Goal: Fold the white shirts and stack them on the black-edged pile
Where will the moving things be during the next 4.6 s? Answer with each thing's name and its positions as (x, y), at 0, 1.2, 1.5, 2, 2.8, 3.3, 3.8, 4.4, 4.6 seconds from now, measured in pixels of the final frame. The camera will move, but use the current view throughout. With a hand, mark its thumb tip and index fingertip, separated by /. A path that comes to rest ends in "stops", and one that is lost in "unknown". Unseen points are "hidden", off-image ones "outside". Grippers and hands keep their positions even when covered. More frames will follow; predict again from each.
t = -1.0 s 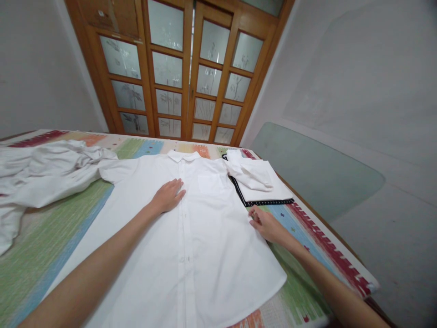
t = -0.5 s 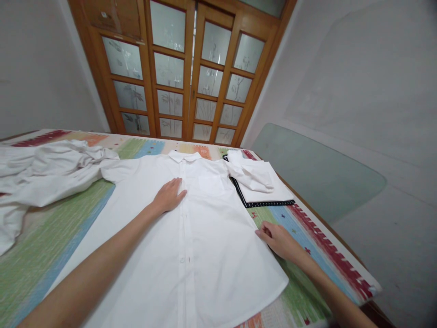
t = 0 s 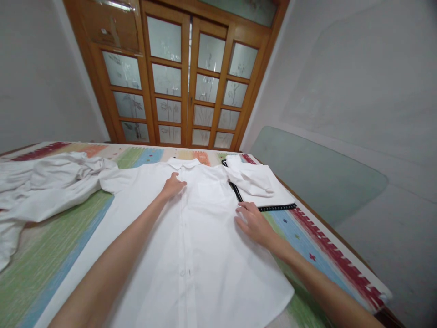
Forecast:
left hand: (184, 184)/(178, 175) (182, 182)/(186, 180) (184, 184)/(189, 179) (186, 185)/(185, 177) (183, 185)/(186, 182) (181, 184)/(184, 182) (206, 197)/(204, 190) (211, 208)/(205, 187) (211, 214)/(206, 189)
right hand: (237, 217)/(236, 215) (221, 219)/(226, 202) (225, 255)/(218, 227) outside/(189, 319) outside outside (235, 190)/(233, 186) (253, 170)/(253, 171) (255, 165)/(254, 165)

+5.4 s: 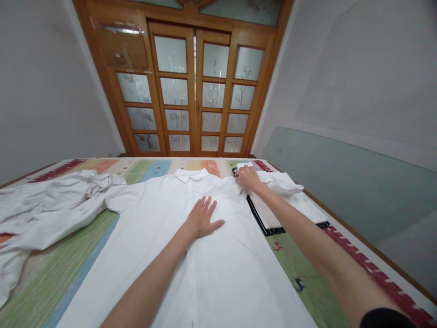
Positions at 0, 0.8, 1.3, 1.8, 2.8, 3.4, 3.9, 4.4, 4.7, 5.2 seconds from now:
right hand: (237, 177)/(237, 177) (226, 176)/(227, 175) (223, 178)/(222, 176) (222, 178)/(221, 176) (211, 173)/(211, 174) (210, 172)/(209, 170) (198, 180)/(195, 181) (194, 178)/(194, 177) (198, 177)/(196, 172) (260, 172)/(264, 174)

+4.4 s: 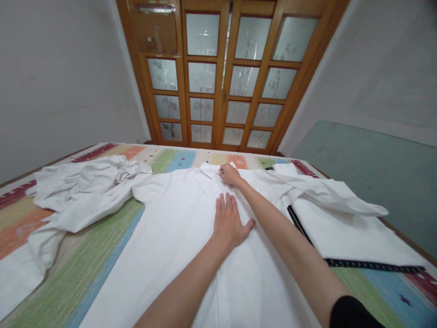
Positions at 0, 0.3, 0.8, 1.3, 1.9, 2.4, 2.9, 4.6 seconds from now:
right hand: (220, 173)/(219, 173) (225, 173)/(223, 167) (313, 179)/(317, 182) (326, 204)/(330, 197) (342, 168)/(337, 171) (364, 140)/(381, 135) unknown

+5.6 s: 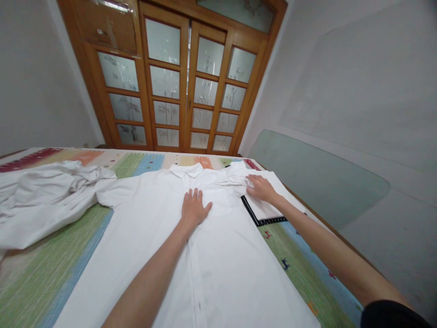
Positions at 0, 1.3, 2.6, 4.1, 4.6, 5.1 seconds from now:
white button-up collared shirt: (188, 238) (187, 233) (187, 226) stops
left hand: (211, 202)/(201, 191) (185, 193)/(183, 186) (141, 174)/(142, 178) (148, 173)/(147, 174) (147, 170)/(149, 170) (144, 166)/(145, 169)
right hand: (249, 188)/(246, 178) (183, 181)/(184, 181) stops

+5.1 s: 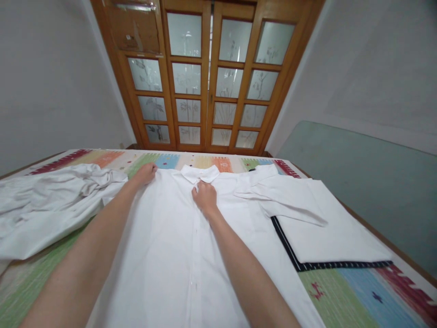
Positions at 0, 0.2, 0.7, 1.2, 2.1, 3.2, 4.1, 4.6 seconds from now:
left hand: (155, 169)/(157, 171) (155, 167)/(156, 169) (164, 173)/(159, 175) (161, 173)/(164, 172) (197, 180)/(197, 183) (200, 179)/(202, 179) (203, 175)/(200, 175) (204, 175)/(201, 175)
right hand: (196, 188)/(198, 188) (196, 188)/(198, 188) (196, 188)/(198, 188) (197, 187)/(198, 189) (205, 184)/(202, 185) (204, 184)/(202, 177) stops

